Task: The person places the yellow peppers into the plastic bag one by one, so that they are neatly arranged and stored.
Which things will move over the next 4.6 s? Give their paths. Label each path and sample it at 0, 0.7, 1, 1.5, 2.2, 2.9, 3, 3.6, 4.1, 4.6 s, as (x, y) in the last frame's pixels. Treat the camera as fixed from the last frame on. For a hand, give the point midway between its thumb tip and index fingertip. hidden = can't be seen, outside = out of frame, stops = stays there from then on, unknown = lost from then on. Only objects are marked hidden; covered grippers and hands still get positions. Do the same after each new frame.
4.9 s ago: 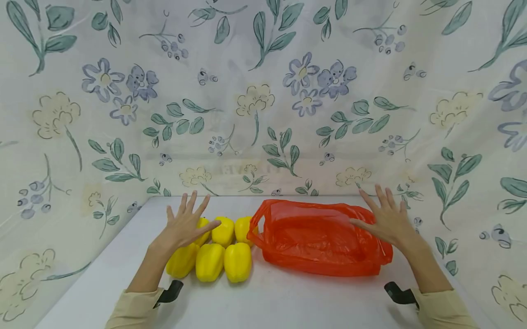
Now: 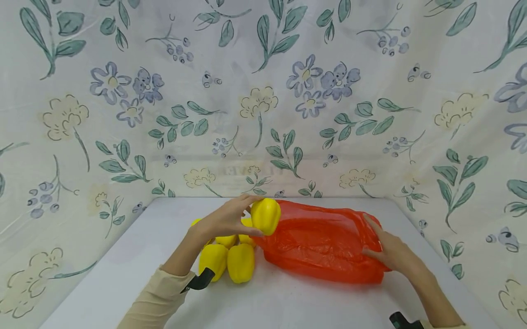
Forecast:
yellow bell pepper: (266, 216) (305, 221) (325, 225) (337, 229) (343, 229) stops
left hand: (260, 216) (301, 221) (320, 226) (334, 231) (339, 231) (339, 229) (340, 228) (316, 227) (257, 230) (221, 242)

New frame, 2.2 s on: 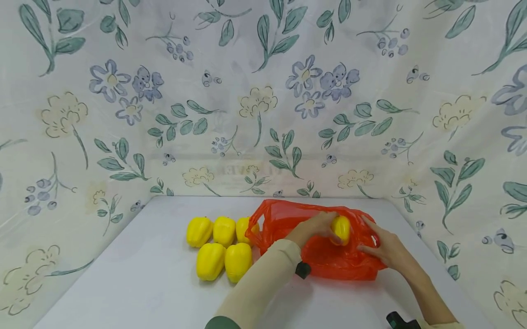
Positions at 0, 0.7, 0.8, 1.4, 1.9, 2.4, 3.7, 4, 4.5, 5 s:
yellow bell pepper: (211, 261) (211, 261) (211, 261) (211, 261) (211, 261) (211, 261) (215, 261) (213, 258) (217, 243) (232, 237)
left hand: (337, 231) (337, 230) (338, 228) (314, 227) (255, 230) (219, 241) (208, 260) (205, 257) (209, 243) (224, 236)

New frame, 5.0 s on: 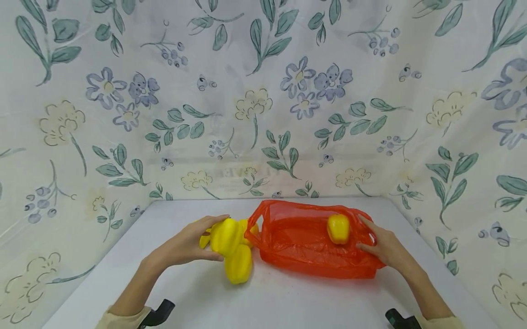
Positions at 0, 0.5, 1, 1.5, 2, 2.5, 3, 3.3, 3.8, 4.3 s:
yellow bell pepper: (226, 237) (254, 233) (278, 228) (298, 226) (310, 225) (313, 224) (318, 222) (317, 222) (315, 224) (315, 225)
left hand: (221, 238) (249, 234) (275, 227) (295, 225) (308, 225) (311, 223) stops

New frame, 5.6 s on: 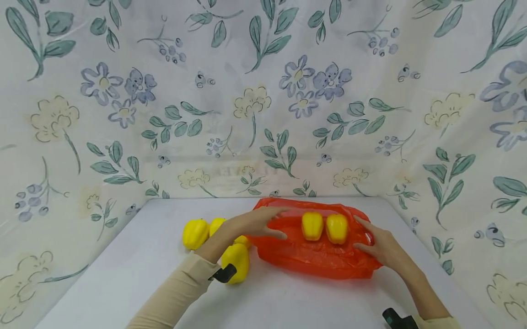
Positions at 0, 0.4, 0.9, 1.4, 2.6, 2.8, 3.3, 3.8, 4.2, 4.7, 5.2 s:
yellow bell pepper: (236, 262) (236, 262) (236, 262) (238, 262) (239, 263) (242, 259) (254, 241) (268, 227) (277, 222) (281, 221) (286, 221)
left hand: (284, 225) (248, 226) (231, 251) (231, 262) (232, 263) (235, 258) (245, 239) (261, 224) (271, 220) (277, 220) (281, 221)

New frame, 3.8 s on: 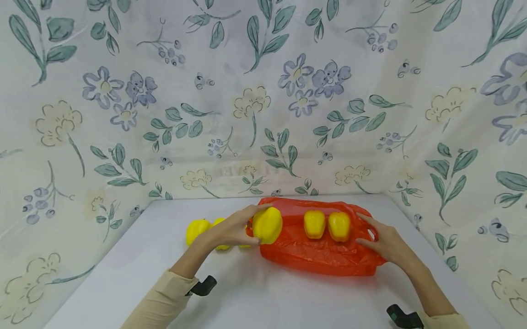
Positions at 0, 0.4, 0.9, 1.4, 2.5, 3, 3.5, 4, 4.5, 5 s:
yellow bell pepper: (268, 226) (277, 221) (282, 220) (286, 220) stops
left hand: (262, 224) (272, 219) (278, 219) (283, 220) (286, 222) (285, 219) (284, 218) (279, 211) (232, 214) (200, 223)

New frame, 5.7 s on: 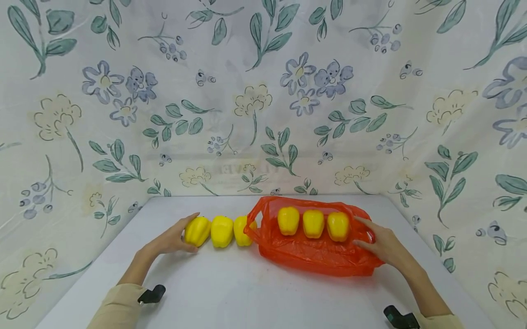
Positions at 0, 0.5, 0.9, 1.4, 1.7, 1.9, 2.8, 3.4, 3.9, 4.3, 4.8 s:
yellow bell pepper: (198, 231) (197, 231) (197, 232) (193, 223) (196, 215) (202, 211) (237, 210) (259, 214) (274, 222) (285, 225) (288, 229)
left hand: (194, 231) (193, 231) (193, 231) (188, 224) (192, 215) (198, 211) (235, 209) (256, 214) (270, 222) (279, 223) (284, 227)

